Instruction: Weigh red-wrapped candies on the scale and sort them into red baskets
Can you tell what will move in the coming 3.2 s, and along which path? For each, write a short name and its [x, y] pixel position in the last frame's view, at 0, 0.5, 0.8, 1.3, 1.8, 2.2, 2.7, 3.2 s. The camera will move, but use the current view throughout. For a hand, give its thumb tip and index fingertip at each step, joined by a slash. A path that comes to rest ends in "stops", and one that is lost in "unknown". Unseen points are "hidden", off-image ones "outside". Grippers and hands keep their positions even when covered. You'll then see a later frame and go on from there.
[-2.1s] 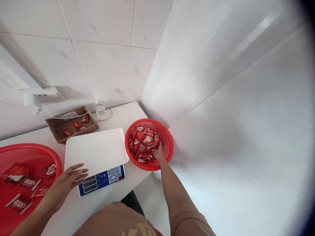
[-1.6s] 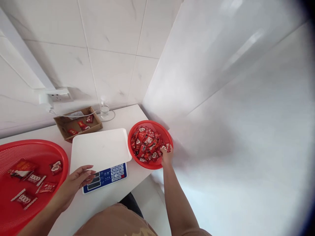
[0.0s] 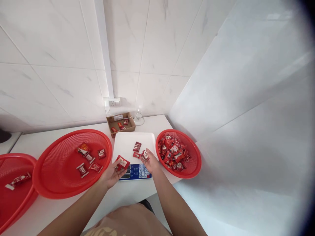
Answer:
red candy with white rectangular label: [122, 162] [123, 170] [123, 173] [131, 146] stops
red candy with round white logo: [145, 155] [146, 153] [144, 163] [143, 170] [136, 182] [131, 180] [127, 178] [120, 180]
red and yellow candy packet: hidden hidden hidden hidden hidden hidden [176, 156] [148, 146]
left hand: [122, 160]/[121, 161] [124, 166]/[124, 167] [124, 170]/[125, 169] [127, 164]/[125, 164] [136, 178]/[136, 176] [131, 179]/[132, 175] [128, 180]/[132, 168] [123, 180]/[126, 169]
right hand: [146, 149]/[147, 149] [147, 150]/[150, 150] [143, 159]/[145, 158] [142, 165]/[143, 165] [136, 172]/[136, 162] [171, 159]/[172, 153] [175, 156]/[179, 152] [147, 161]/[146, 153]

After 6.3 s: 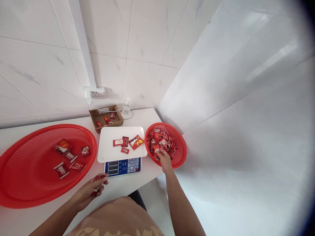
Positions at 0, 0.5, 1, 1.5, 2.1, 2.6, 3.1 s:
red candy with round white logo: [99, 188] [96, 193] [101, 198] [110, 193] [133, 145] stops
left hand: [107, 177]/[108, 176] [104, 184]/[105, 180] [109, 195]/[107, 190] [113, 203]/[110, 194] [108, 189]/[105, 188] [110, 199]/[113, 183] [110, 201]/[113, 188]

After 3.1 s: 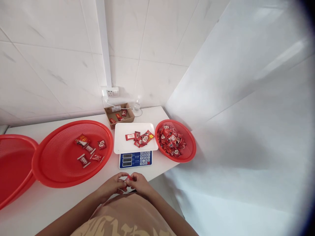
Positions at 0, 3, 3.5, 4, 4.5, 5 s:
large red plastic basket: [14, 166] [53, 150] [79, 141] stops
left hand: [129, 184]/[130, 175] [59, 171]/[65, 168] [100, 160]/[100, 150] [133, 140]/[141, 133] [129, 138]/[130, 137] unknown

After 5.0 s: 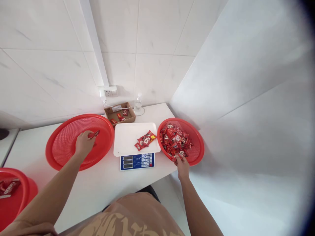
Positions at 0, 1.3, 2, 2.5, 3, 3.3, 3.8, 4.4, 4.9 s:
red candy with round white logo: [147, 140] [114, 134] [91, 156] stops
red and yellow candy packet: [151, 137] [120, 131] [95, 143] stops
small red candy with white lettering: [181, 155] [177, 157] [146, 144] [135, 136] stops
right hand: [176, 155]/[177, 154] [176, 154]/[177, 154] [145, 148]/[148, 141] [171, 152]/[175, 145] [169, 155]/[179, 147] [168, 156]/[179, 148] [179, 150]/[179, 144] [165, 144]/[171, 137] [180, 145]/[178, 144]

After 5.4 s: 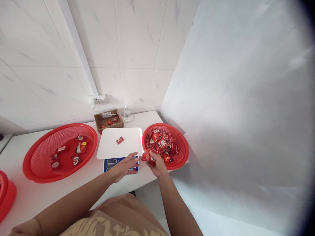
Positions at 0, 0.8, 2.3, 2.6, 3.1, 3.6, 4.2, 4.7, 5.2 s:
red candy packet with black character: [147, 156] [112, 155] [127, 139] stops
dark red candy packet: hidden [118, 157] [117, 171] [121, 171] [126, 178] [128, 171] [122, 150] [121, 147] [121, 147]
red and white printed candy packet: hidden [112, 166] [106, 180] [102, 181] [107, 184] [101, 179] [103, 176] [110, 169] [123, 160]
red candy packet with black character: hidden hidden [106, 169] [103, 169] [112, 170] [108, 165] [107, 163] [106, 159] [103, 161]
left hand: [138, 158]/[139, 154] [117, 159]/[117, 157] [113, 170]/[112, 169] [109, 170]/[107, 170] [115, 173]/[116, 171] [108, 166]/[108, 170] [104, 165]/[106, 167] [108, 162]/[107, 161] [104, 160]/[105, 160]
right hand: [149, 151]/[148, 151] [141, 146]/[142, 142] [112, 171]/[115, 175] [119, 167]/[120, 173] [117, 166]/[120, 169] [125, 157]/[126, 162] [129, 147]/[128, 149] [109, 170]/[111, 167] [120, 161]/[123, 160]

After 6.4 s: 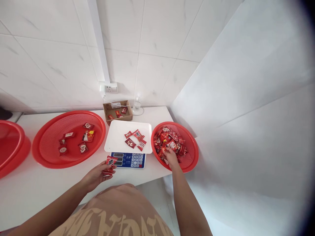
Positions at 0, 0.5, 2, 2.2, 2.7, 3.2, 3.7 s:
red candy packet with black character: [110, 164] [108, 165] [105, 165] [105, 166] [106, 165] [103, 167] [106, 169]
small red wrapped candy: hidden hidden hidden [161, 152] [146, 139] [138, 143] [138, 143]
left hand: [112, 166]/[113, 164] [111, 166]/[110, 165] [107, 162]/[108, 164] [107, 162]/[108, 164] [107, 162]/[108, 165] [105, 163]/[107, 166] [108, 165]/[109, 168]

